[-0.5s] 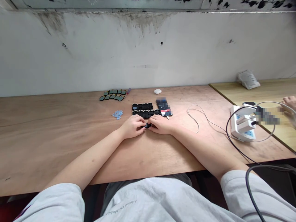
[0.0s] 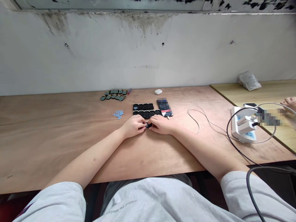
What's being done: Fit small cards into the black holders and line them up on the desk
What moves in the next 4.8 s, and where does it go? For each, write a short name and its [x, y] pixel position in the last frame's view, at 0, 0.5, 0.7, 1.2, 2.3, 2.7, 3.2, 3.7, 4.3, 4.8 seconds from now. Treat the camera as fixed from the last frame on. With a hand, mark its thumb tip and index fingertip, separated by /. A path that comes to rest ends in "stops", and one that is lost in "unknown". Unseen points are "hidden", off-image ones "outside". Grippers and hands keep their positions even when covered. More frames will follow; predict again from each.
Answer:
black card holder: [148, 125] [149, 125] [149, 125] [149, 125] [129, 108] [129, 107] [131, 107] [133, 107] [136, 107] [135, 107]
small blue card: [147, 125] [147, 124] [147, 125] [147, 124] hidden hidden hidden hidden [136, 108] [135, 108]
left hand: [146, 127]/[147, 128] [145, 128]/[147, 128] [145, 127]/[147, 128] [145, 127]/[148, 126] [130, 109]/[130, 108] [127, 108]/[128, 108] [132, 110]/[131, 107] [132, 111]/[134, 109] [130, 112]/[135, 107] [119, 112]/[122, 109]
right hand: [150, 128]/[148, 125] [150, 128]/[148, 125] [150, 128]/[148, 126] [150, 127]/[149, 125] [151, 124]/[147, 120] [151, 124]/[148, 123] [151, 124]/[150, 125] [151, 124]/[150, 126] [151, 123]/[150, 126] [153, 116]/[155, 115]

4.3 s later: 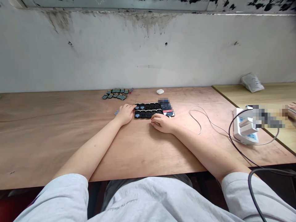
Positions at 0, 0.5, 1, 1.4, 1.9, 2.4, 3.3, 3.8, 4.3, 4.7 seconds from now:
black card holder: [160, 112] [159, 113] [158, 114] [151, 127] [149, 127] stops
small blue card: hidden hidden hidden hidden hidden hidden [136, 118] [138, 119] [140, 120] [142, 120]
left hand: [132, 111]/[136, 106] [120, 111]/[123, 108] [123, 111]/[124, 111] [124, 110]/[124, 112] [123, 111]/[123, 112] [124, 111]/[122, 113] [136, 117]/[135, 119] [134, 119]/[130, 121] [138, 117]/[138, 117] [142, 120]/[142, 121]
right hand: [153, 123]/[152, 125] [154, 116]/[156, 115] [153, 119]/[155, 122] [149, 133]/[149, 130] [155, 127]/[148, 128] [151, 128]/[148, 124] [151, 128]/[148, 124] [151, 128]/[148, 124] [151, 128]/[147, 124] [154, 127]/[151, 126]

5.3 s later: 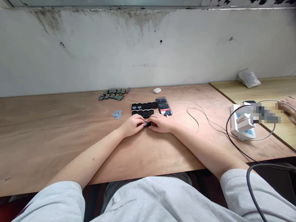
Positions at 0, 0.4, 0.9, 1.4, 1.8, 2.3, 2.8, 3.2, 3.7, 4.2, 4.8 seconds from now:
black card holder: [135, 112] [135, 112] [135, 112] [135, 112] [135, 112] [135, 112] [136, 114] [139, 114] stops
black card holder: [140, 113] [140, 113] [140, 113] [140, 113] [140, 113] [140, 113] [141, 114] [145, 114] stops
black card holder: [146, 114] [146, 114] [146, 114] [146, 114] [146, 114] [146, 114] [147, 114] [149, 113] [152, 113] stops
black card holder: [148, 124] [148, 124] [149, 124] [148, 124] [146, 125] [128, 112] [131, 113] [134, 114] stops
small blue card: [146, 123] [146, 124] [146, 123] [146, 123] [146, 125] [127, 114] [131, 114] [134, 114] stops
left hand: [145, 124]/[146, 126] [145, 127]/[147, 128] [144, 126]/[147, 127] [142, 126]/[147, 127] [145, 126]/[145, 125] [129, 113]/[128, 114] [132, 114]/[131, 115] [138, 118]/[133, 116] [136, 116]/[134, 116] [121, 110]/[122, 112] [116, 112]/[119, 110]
right hand: [149, 127]/[148, 124] [150, 126]/[147, 124] [150, 126]/[147, 124] [150, 126]/[147, 124] [150, 126]/[147, 123] [152, 122]/[147, 119] [152, 122]/[148, 121] [151, 121]/[148, 121] [151, 116]/[152, 112] [150, 117]/[152, 110] [153, 113]/[156, 116]

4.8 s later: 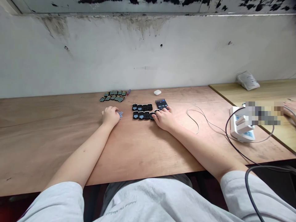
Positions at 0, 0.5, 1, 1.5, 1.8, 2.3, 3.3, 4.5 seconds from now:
black card holder: [157, 112] [154, 116] [151, 121] [149, 126] stops
small blue card: hidden hidden [124, 110] [131, 114] [135, 118] [144, 124] stops
left hand: [116, 113]/[119, 111] [120, 113]/[121, 113] [122, 110]/[123, 111] [131, 119]/[133, 121] [133, 123]/[135, 122] [144, 123]/[144, 124] [145, 124]/[145, 126] [145, 127]/[146, 127]
right hand: [153, 114]/[156, 117] [154, 114]/[157, 118] [151, 123]/[157, 127] [155, 126]/[148, 128] [150, 130]/[147, 129] [149, 129]/[148, 127] [148, 130]/[147, 128] [145, 129]/[147, 124]

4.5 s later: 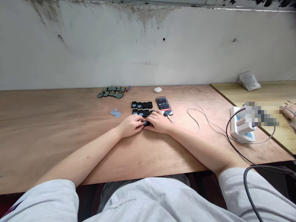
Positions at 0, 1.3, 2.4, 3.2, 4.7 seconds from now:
black card holder: [147, 123] [145, 114] [134, 105] stops
small blue card: [145, 123] [142, 114] [134, 106] stops
left hand: [144, 125]/[145, 125] [141, 118]/[144, 117] [129, 109]/[134, 106] stops
right hand: [145, 127]/[146, 122] [148, 121]/[147, 116] [159, 114]/[156, 114] [151, 120]/[152, 120] [168, 118]/[165, 115]

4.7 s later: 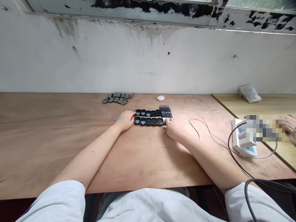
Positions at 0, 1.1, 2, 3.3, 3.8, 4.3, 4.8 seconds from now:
black card holder: [160, 121] [159, 120] [147, 131] [148, 131] stops
left hand: [133, 116]/[137, 114] [124, 118]/[126, 119] [146, 127]/[147, 128] [142, 134]/[149, 132] [144, 132]/[149, 133] [144, 133]/[148, 132] [145, 131]/[148, 129]
right hand: [170, 126]/[167, 123] [154, 126]/[156, 127] [150, 133]/[146, 129] [152, 133]/[149, 129] [152, 132]/[150, 130] [152, 132]/[150, 129] [152, 132]/[148, 128]

